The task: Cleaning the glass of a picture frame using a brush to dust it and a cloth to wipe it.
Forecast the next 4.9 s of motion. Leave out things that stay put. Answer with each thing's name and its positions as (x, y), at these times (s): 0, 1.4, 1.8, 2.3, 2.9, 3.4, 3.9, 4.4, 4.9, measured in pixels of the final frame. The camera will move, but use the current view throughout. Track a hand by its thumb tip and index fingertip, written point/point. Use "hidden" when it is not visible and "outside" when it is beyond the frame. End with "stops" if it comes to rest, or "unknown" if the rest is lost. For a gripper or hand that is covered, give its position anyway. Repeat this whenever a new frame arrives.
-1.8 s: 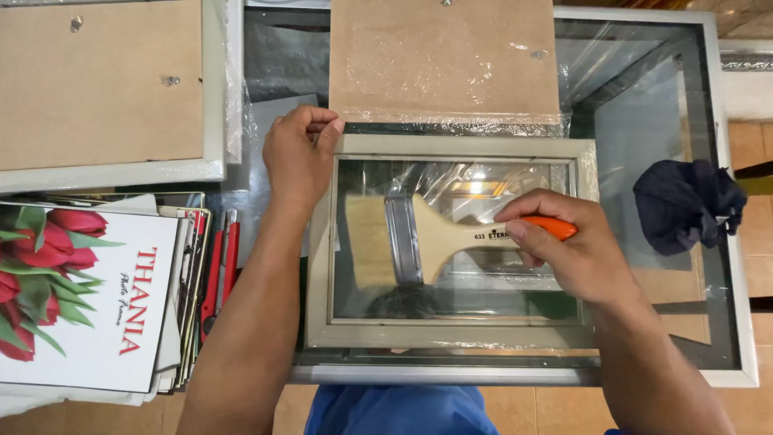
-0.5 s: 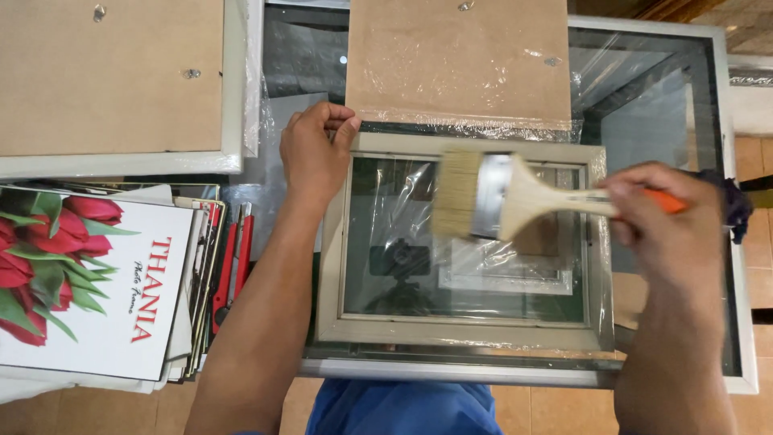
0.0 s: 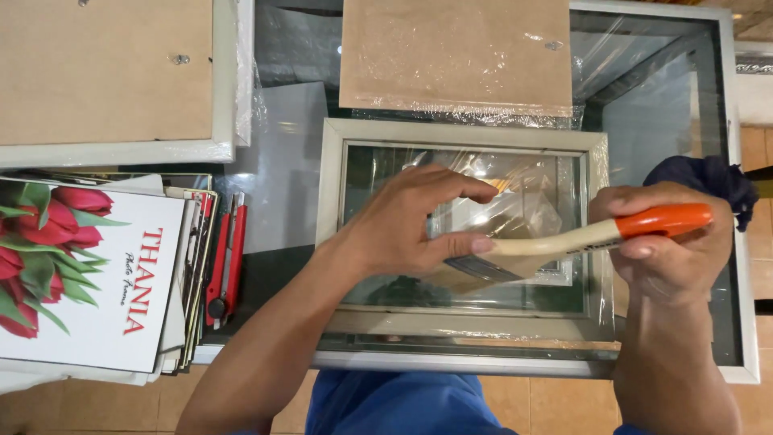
wide paintbrush with orange-tipped wooden handle: (543, 248) (592, 56) (500, 87) (479, 110) (411, 109) (368, 121) (419, 83) (494, 139) (312, 169)
left hand: (488, 246)/(494, 197) (589, 74)/(589, 63) (494, 104)/(493, 90) (466, 133)/(476, 111) (407, 131)/(415, 97) (366, 148)/(366, 127) (430, 91)/(432, 59) (502, 148)/(502, 118) (319, 168)/(313, 151)
right hand: (618, 248)/(614, 212) (676, 81)/(620, 99) (657, 77)/(594, 92) (646, 76)/(585, 100) (641, 75)/(587, 98) (634, 75)/(584, 95) (641, 78)/(587, 93) (633, 81)/(582, 96) (611, 87)/(580, 99)

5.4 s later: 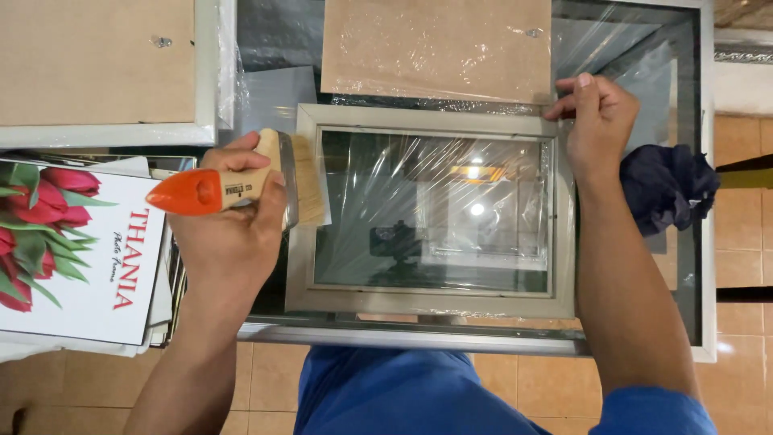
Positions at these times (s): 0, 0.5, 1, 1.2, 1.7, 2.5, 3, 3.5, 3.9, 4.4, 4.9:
wide paintbrush with orange-tipped wooden handle: (256, 184) (505, 236) (293, 212) (381, 201) (359, 272) (455, 153) (550, 162) (597, 336) (385, 245) (641, 252) (523, 191)
left hand: (276, 182)/(261, 162) (520, 241)/(518, 226) (310, 226)/(298, 200) (352, 178)/(358, 155) (335, 81)/(325, 89) (336, 81)/(317, 108) (341, 81)/(316, 109) (335, 83)/(315, 111) (331, 76)/(316, 107) stops
right hand: (583, 76)/(563, 85) (572, 78)/(552, 83) (520, 118)/(525, 86) (387, 230)/(374, 163) (371, 275)/(332, 253) (449, 180)/(428, 151) (536, 190)/(524, 165) (586, 351)/(560, 315) (388, 255)/(387, 219) (630, 237)/(633, 220) (511, 190)/(508, 167)

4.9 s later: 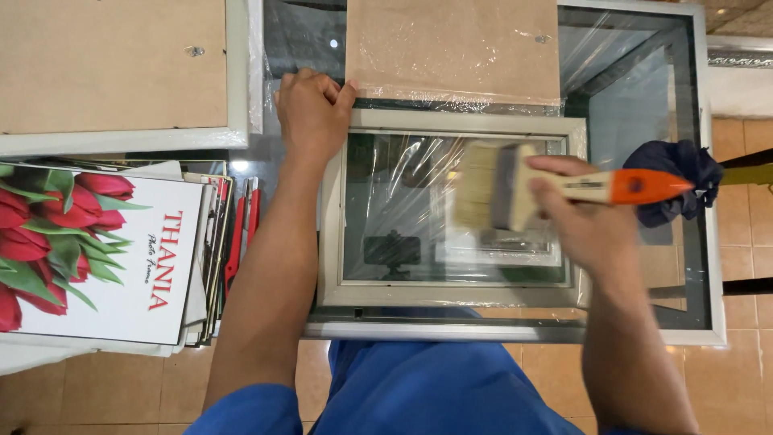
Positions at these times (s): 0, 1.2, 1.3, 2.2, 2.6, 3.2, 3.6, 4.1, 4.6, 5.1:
wide paintbrush with orange-tipped wooden handle: (546, 187) (417, 164) (452, 149) (416, 316) (430, 227) (502, 300) (508, 240) (557, 203) (582, 199) (575, 203)
left hand: (351, 87)/(339, 116) (354, 86)/(342, 114) (351, 85)/(341, 114) (353, 78)/(342, 97) (365, 89)/(346, 93) (386, 108)/(343, 64) (385, 113)/(338, 55) (384, 113)/(338, 59) (383, 112)/(339, 59) (477, 169)/(467, 90)
right hand: (535, 187)/(531, 165) (420, 164)/(404, 138) (449, 151)/(436, 128) (426, 327)/(398, 296) (435, 258)/(418, 227) (508, 313)/(483, 292) (522, 261)/(499, 239) (570, 227)/(549, 199) (597, 228)/(578, 201) (583, 207)/(581, 164)

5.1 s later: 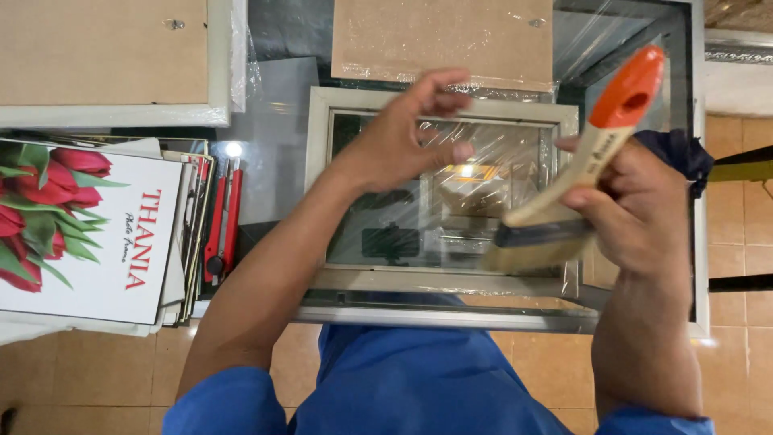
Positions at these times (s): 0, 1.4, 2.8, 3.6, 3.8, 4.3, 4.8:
wide paintbrush with orange-tipped wooden handle: (565, 191) (490, 103) (408, 161) (267, 245) (337, 237) (418, 245) (319, 255)
left hand: (466, 154)/(460, 72) (490, 112)/(503, 90) (416, 174)/(429, 150) (287, 238)/(277, 215) (369, 238)/(359, 212) (436, 255)/(439, 232) (325, 264)/(339, 242)
right hand: (572, 196)/(572, 152) (576, 96)/(558, 93) (555, 110)/(548, 106) stops

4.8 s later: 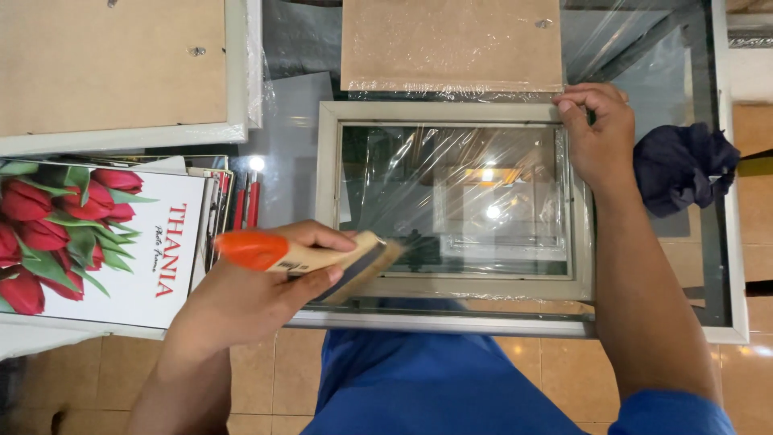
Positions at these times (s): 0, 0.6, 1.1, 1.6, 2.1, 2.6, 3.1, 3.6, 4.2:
wide paintbrush with orange-tipped wooden handle: (326, 260) (429, 233) (484, 189) (529, 195) (557, 190) (600, 207) (551, 100) (316, 123) (360, 257)
left hand: (332, 268)/(345, 247) (423, 234)/(442, 225) (475, 197)/(498, 189) (531, 197)/(537, 197) (538, 192)/(567, 187) (576, 214)/(603, 208) (541, 101)/(549, 83) (335, 125)/(322, 85) (350, 91)/(340, 94)
right hand: (563, 107)/(557, 104) (560, 109)/(555, 104) (560, 108)/(555, 104) (563, 106)/(559, 102) (610, 86)/(575, 96) (648, 85)/(595, 74) (573, 100)/(567, 90) (523, 118)/(533, 80) (376, 252)/(373, 236)

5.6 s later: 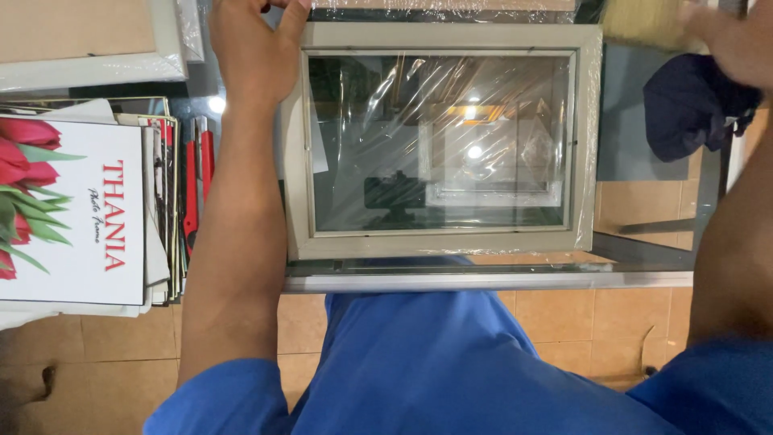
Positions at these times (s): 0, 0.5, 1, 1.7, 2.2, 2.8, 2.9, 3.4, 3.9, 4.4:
wide paintbrush with orange-tipped wooden handle: (670, 18) outside stops
dark navy cloth: (698, 104) (582, 78) (461, 118) (613, 56) (368, 80) (496, 95) (394, 105) (554, 117) (548, 151) (354, 67)
left hand: outside/(295, 0) (441, 97)/(431, 35) (473, 148)/(445, 57) (289, 17)/(283, 25) (324, 19)/(314, 25) (320, 20)/(311, 29) (323, 18)/(312, 30) (322, 20)/(312, 29) (320, 19)/(313, 28) (319, 17)/(314, 21)
right hand: (699, 12)/(727, 14) (584, 79)/(598, 9) (494, 122)/(466, 95) (648, 28)/(638, 12) (354, 109)/(376, 71) (483, 112)/(515, 79) (383, 130)/(399, 97) (543, 134)/(568, 108) (534, 171)/(555, 138) (366, 90)/(349, 59)

